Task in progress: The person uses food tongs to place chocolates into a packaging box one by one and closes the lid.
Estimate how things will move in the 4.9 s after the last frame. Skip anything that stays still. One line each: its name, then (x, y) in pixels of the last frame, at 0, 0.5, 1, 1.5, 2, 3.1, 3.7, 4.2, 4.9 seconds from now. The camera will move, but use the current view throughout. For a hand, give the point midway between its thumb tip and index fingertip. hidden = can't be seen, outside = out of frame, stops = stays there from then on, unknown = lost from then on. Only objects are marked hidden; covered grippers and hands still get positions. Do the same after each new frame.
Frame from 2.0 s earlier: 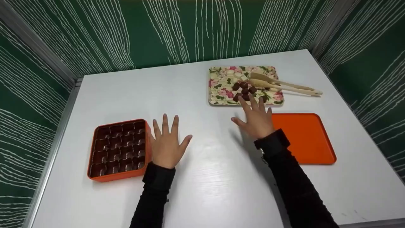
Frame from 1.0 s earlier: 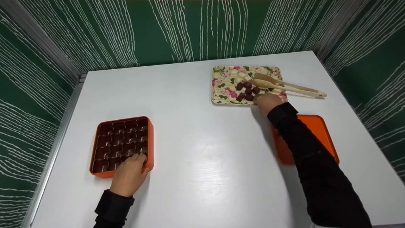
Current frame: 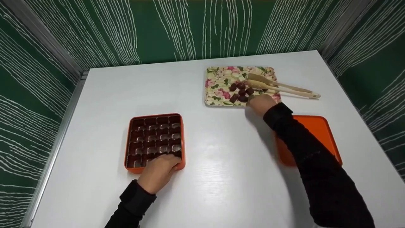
orange chocolate box: (155, 142) (180, 142) (193, 143) (201, 145) (209, 144) (213, 141) stops
floral tray: (242, 86) (229, 88) (217, 92) (213, 95) stops
beige food tongs: (282, 87) (268, 88) (256, 90) (252, 92) (253, 92) (253, 90) (253, 91) (261, 89) (281, 101)
dark chocolate piece: (243, 99) (230, 101) (219, 105) stops
dark chocolate piece: (250, 91) (237, 93) (225, 97) stops
dark chocolate piece: (242, 92) (229, 95) (218, 98) (215, 102) stops
oblong dark chocolate piece: (234, 98) (222, 100) (210, 105) (207, 109) stops
left hand: (186, 166) (212, 167) (225, 170) (235, 171) (244, 169) (187, 126) (191, 138) stops
right hand: (261, 106) (250, 107) (239, 109) (232, 115) (233, 114) (259, 89) (258, 90) (262, 88) (277, 102)

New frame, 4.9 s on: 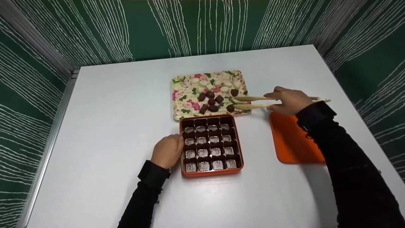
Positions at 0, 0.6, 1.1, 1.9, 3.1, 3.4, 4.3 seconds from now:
beige food tongs: (278, 102) (267, 102) (265, 106) (244, 108) (225, 115) (225, 115) (228, 110)
dark chocolate piece: (230, 108) (229, 106) (228, 105) (203, 110) (188, 126) (187, 127) (188, 130)
right hand: (274, 103) (264, 104) (262, 105) (241, 108) (221, 118) (220, 117) (225, 110)

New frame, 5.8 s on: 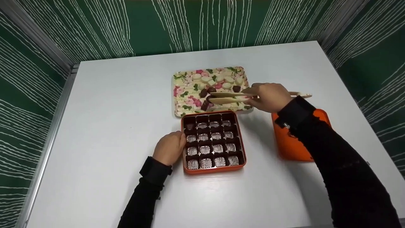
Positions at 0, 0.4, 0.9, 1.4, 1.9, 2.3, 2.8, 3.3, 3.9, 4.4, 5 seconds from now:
beige food tongs: (256, 97) (246, 107) (243, 105) (242, 104) (241, 103) (241, 102) (259, 92) (261, 99) (259, 95) (265, 96) (259, 109)
dark chocolate piece: (213, 98) (203, 117) (203, 120) (203, 121) (203, 123) stops
dark chocolate piece: (221, 95) (221, 95) (221, 95) (221, 95) (221, 95) (221, 95) (221, 95) (221, 95) (221, 94) (220, 96) (215, 119)
right hand: (253, 97) (243, 109) (240, 110) (238, 109) (239, 109) (237, 107) (255, 91) (257, 97) (255, 94) (258, 97) (253, 113)

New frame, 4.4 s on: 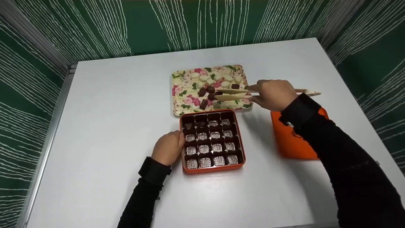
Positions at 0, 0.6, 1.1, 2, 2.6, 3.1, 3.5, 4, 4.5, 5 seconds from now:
beige food tongs: (264, 94) (258, 108) (251, 105) (267, 83) (273, 90) (272, 92) (275, 101) (268, 105) (259, 100) (252, 98)
dark chocolate piece: (218, 94) (213, 118) (212, 119) (213, 123) stops
dark chocolate piece: (235, 86) (235, 86) (235, 86) (235, 86) (236, 86) (232, 90) (225, 104) (225, 118) stops
right hand: (257, 95) (252, 112) (250, 113) (262, 83) (268, 90) (266, 92) (266, 103) (261, 112) (261, 107) (253, 105)

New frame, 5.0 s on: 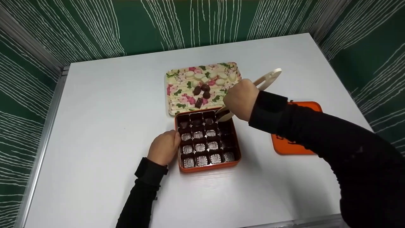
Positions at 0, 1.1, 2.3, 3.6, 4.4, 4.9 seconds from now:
beige food tongs: (246, 96) (260, 86) (245, 97) (226, 124) stops
dark chocolate piece: (206, 95) (206, 95) (205, 93) (184, 131) (185, 132) (185, 134)
right hand: (248, 102) (255, 97) (242, 95) (222, 126) stops

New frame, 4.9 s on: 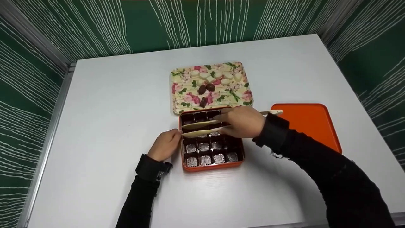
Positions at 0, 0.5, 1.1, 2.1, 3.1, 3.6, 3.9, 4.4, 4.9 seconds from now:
beige food tongs: (230, 122) (242, 101) (248, 97) (245, 97) (248, 108) (249, 120) (247, 119) (240, 112) (241, 106)
oblong dark chocolate piece: (204, 102) (204, 102) (204, 102) (203, 100) (199, 115) (200, 130) (199, 130) (200, 131) (202, 134)
right hand: (225, 125) (238, 99) (244, 98) (240, 97) (244, 110) (243, 125) (241, 124) (240, 121) (238, 116)

